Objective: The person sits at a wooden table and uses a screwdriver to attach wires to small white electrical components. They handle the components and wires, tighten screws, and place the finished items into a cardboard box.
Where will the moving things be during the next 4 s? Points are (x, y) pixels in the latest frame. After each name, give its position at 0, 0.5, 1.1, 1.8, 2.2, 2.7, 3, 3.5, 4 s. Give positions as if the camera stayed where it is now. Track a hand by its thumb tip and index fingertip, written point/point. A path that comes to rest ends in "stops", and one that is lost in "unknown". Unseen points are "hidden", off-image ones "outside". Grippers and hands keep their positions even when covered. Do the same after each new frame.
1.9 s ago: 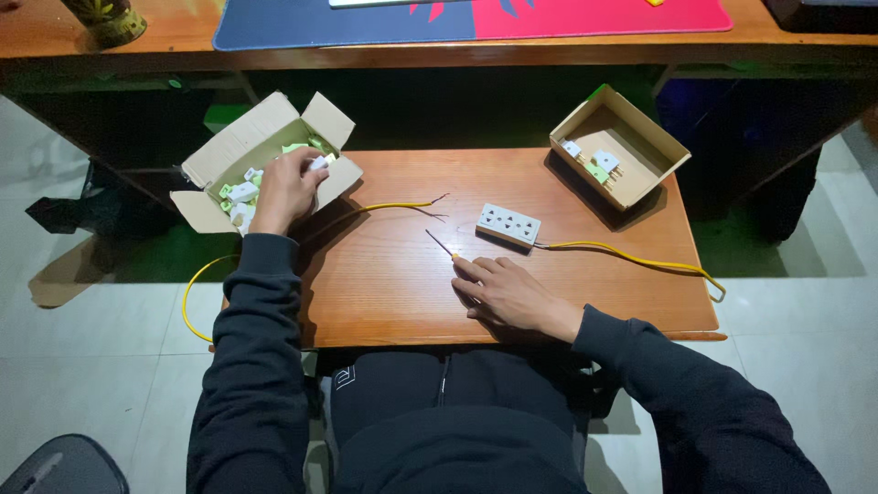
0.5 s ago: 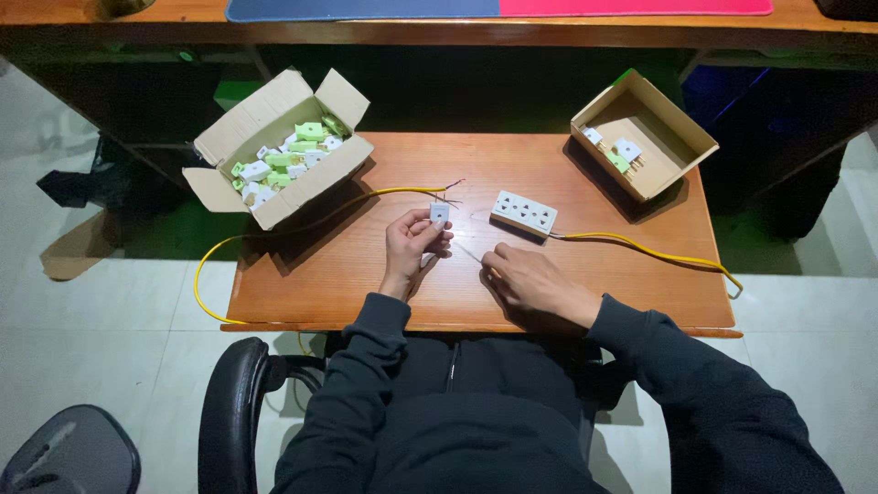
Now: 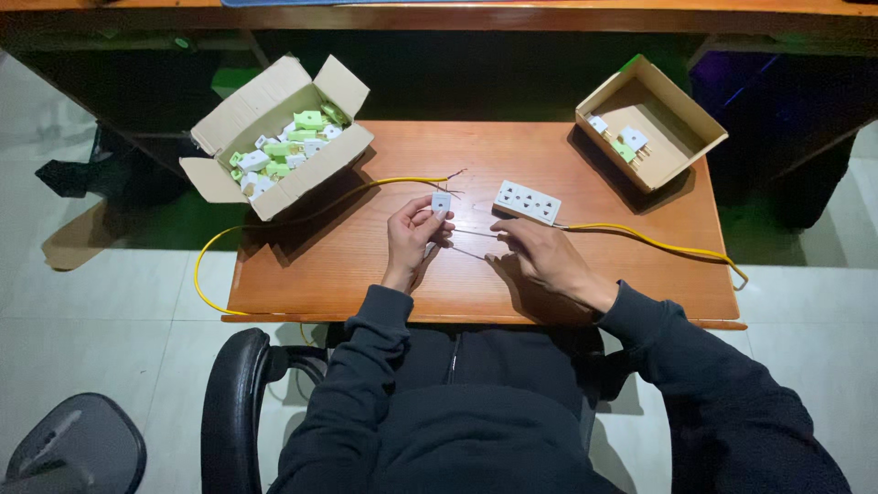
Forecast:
white plug body: (440, 202) (451, 206) (458, 213) stops
left hand: (444, 211)/(439, 198) (451, 216)/(448, 206) (463, 224)/(458, 217) stops
right hand: (509, 242)/(492, 227) (498, 230)/(490, 223) (497, 219)/(495, 212) (494, 234)/(498, 230) (485, 242)/(490, 217) (498, 237)/(481, 199) (488, 242)/(480, 204) (495, 230)/(487, 208) (491, 237)/(486, 207)

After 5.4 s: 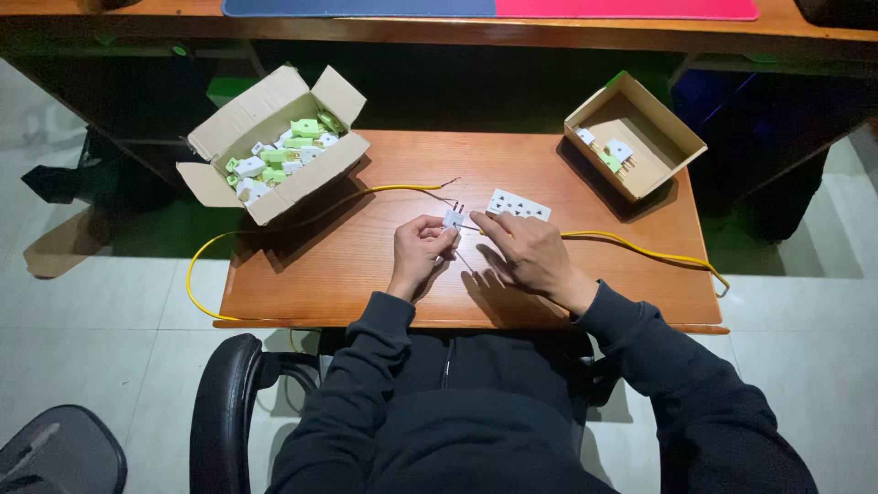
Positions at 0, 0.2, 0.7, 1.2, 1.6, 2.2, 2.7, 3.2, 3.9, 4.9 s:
yellow-handled screwdriver: (483, 231) (484, 219) (485, 229) (479, 206) stops
white plug body: (453, 220) (442, 211) (433, 207) (441, 212) (449, 216) (453, 214) (455, 217) (454, 215) (421, 214) (448, 240)
white plug cover: hidden hidden hidden hidden hidden hidden (466, 247) (468, 247) (469, 228) hidden
white power strip: (519, 207) (519, 207) (519, 207) (534, 193) stops
left hand: (457, 230)/(451, 222) (446, 220)/(441, 214) (436, 215)/(432, 210) (441, 220)/(438, 214) (461, 229)/(449, 216) (452, 231)/(450, 212) (453, 219)/(457, 212) (454, 219)/(453, 208) (414, 211)/(423, 200) (449, 234)/(461, 227)
right hand: (482, 244)/(473, 215) (499, 232)/(492, 217) (485, 255)/(481, 240) (495, 237)/(501, 214) (461, 236)/(457, 210) (449, 221)/(456, 210) (454, 226)/(458, 215) (455, 231)/(457, 218) (466, 239)/(473, 228) (451, 227)/(449, 219)

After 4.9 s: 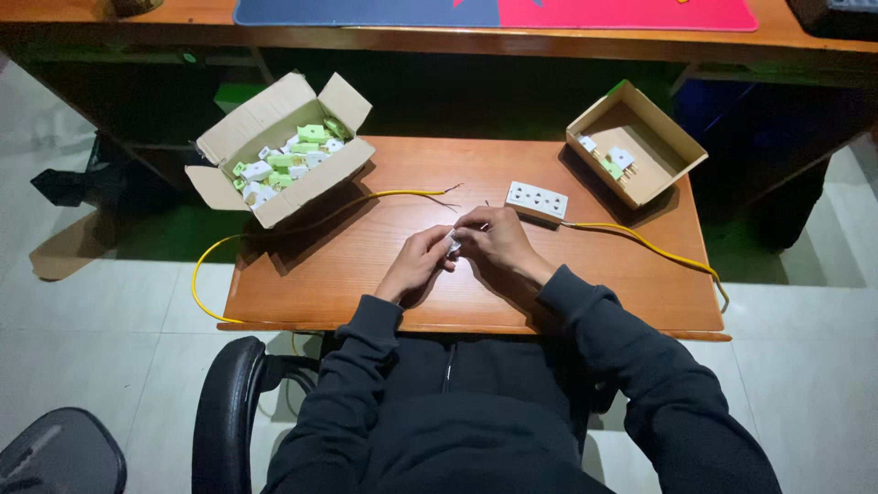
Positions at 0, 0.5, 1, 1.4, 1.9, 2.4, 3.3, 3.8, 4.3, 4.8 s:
yellow-handled screwdriver: (488, 206) (488, 206) (488, 206) (488, 206) (499, 220) (487, 213) (463, 211) (471, 224) (469, 224) (476, 226)
brass plug pin: hidden hidden (454, 236) (445, 230) (445, 226) (438, 222) (442, 229) stops
left hand: (452, 238)/(464, 232) (440, 239)/(445, 230) (456, 243)/(457, 233) (443, 230)/(444, 227) (443, 232)/(438, 221) (443, 234)/(435, 222) (451, 239)/(442, 228) stops
right hand: (455, 232)/(452, 223) (455, 232)/(453, 227) (454, 236)/(453, 224) (461, 247)/(456, 240) (509, 239)/(509, 231) (505, 219)/(492, 208) (490, 221)/(480, 213) (489, 222)/(482, 217) stops

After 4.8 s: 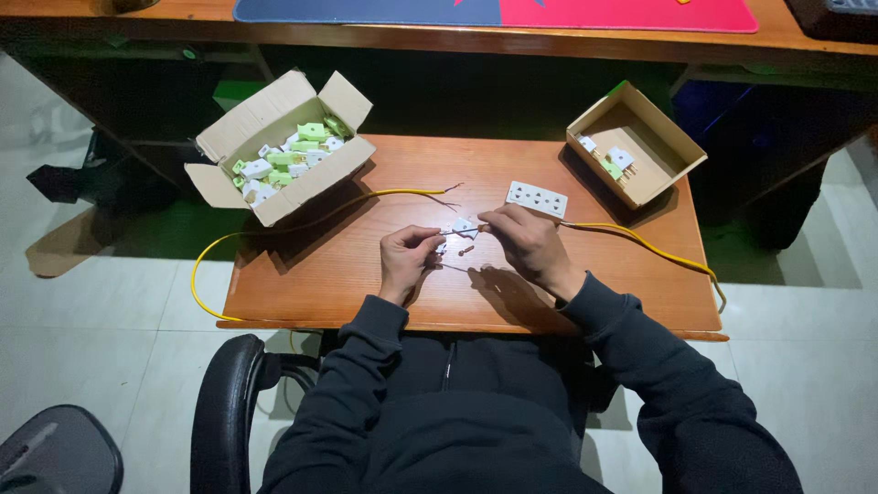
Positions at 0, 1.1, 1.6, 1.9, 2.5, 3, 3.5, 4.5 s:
right hand: (485, 225)/(480, 222) (492, 223)/(484, 215) (486, 228)/(481, 221) (492, 223)/(487, 211) (493, 218)/(484, 212) (497, 208)/(490, 221) (495, 219)/(485, 205) (494, 216)/(486, 200)

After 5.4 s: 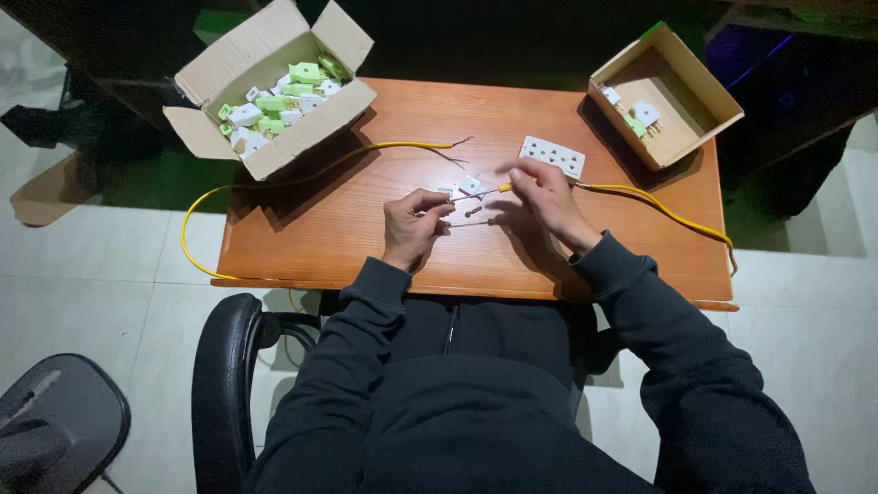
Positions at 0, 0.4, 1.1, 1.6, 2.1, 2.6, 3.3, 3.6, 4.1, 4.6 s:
yellow-handled screwdriver: (501, 188) (501, 183) (502, 184) (517, 168) (515, 177) (517, 180) (500, 189) stops
brass plug pin: (451, 202) (452, 203) (453, 204) (426, 185) (423, 183) stops
brass plug pin: (472, 211) (472, 211) (472, 211) (472, 211) (472, 211) (463, 202) (460, 201) (463, 204) (455, 201) (458, 208)
left hand: (453, 206)/(447, 195) (456, 207)/(450, 196) (457, 206)/(450, 192) (428, 188)/(427, 177) (457, 210)/(460, 198) (460, 204)/(462, 199) (457, 201)/(459, 198) (461, 205)/(464, 203) (454, 201)/(449, 191) (461, 213)/(458, 202)
right hand: (510, 171)/(493, 166) (508, 185)/(498, 157) (510, 176)/(501, 156) (531, 153)/(520, 141) (519, 164)/(512, 155) (521, 163)/(512, 158) (503, 181)/(496, 179) (500, 185)/(496, 187) (501, 174)/(494, 178) (508, 171)/(499, 179)

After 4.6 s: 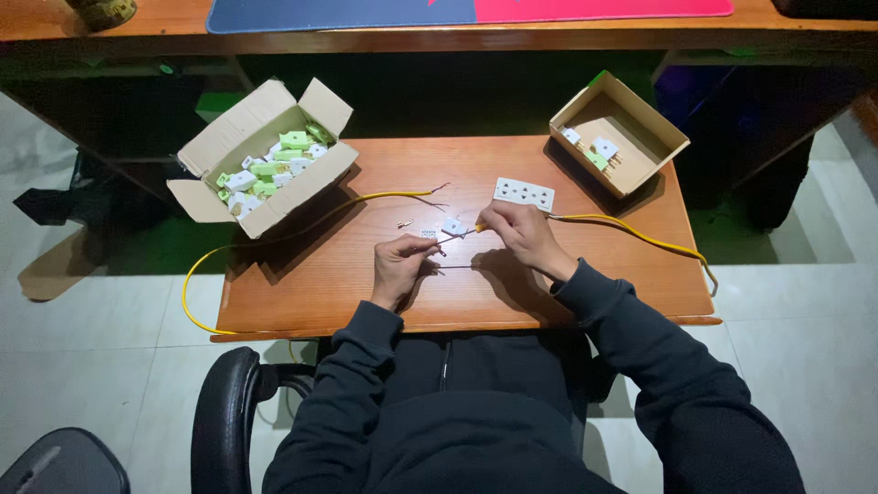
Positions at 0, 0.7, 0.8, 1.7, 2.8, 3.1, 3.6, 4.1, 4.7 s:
left hand: (444, 252)/(440, 242) (442, 250)/(437, 239) (442, 248)/(436, 236) (435, 242)/(431, 225) (438, 244)/(425, 225) (441, 246)/(430, 224) (440, 245)/(430, 225) (437, 243)/(429, 226) (448, 254)/(447, 248)
right hand: (483, 209)/(475, 217) (486, 211)/(474, 216) (485, 220)/(474, 209) (489, 204)/(476, 207) (476, 222)/(461, 213) (492, 208)/(481, 202) (489, 211)/(477, 210) (484, 219)/(474, 214) (489, 246)/(494, 234)

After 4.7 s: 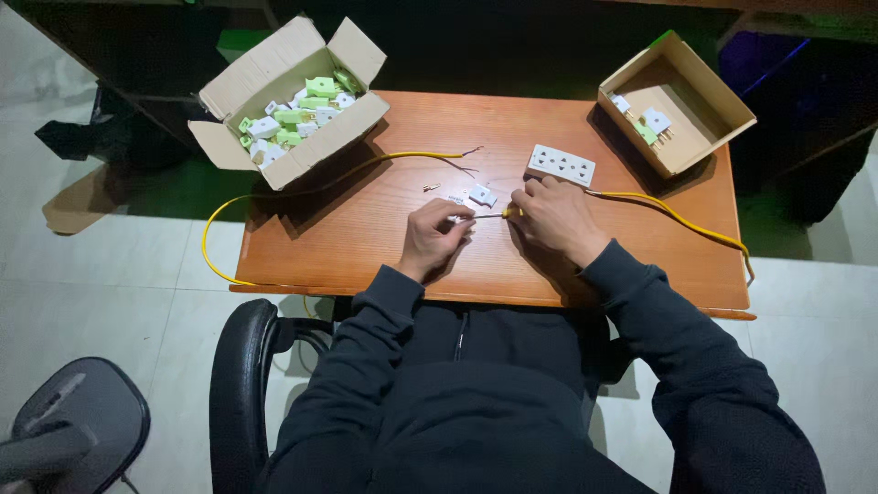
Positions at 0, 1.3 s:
left hand: (474, 221)/(475, 215) (468, 161)/(467, 151)

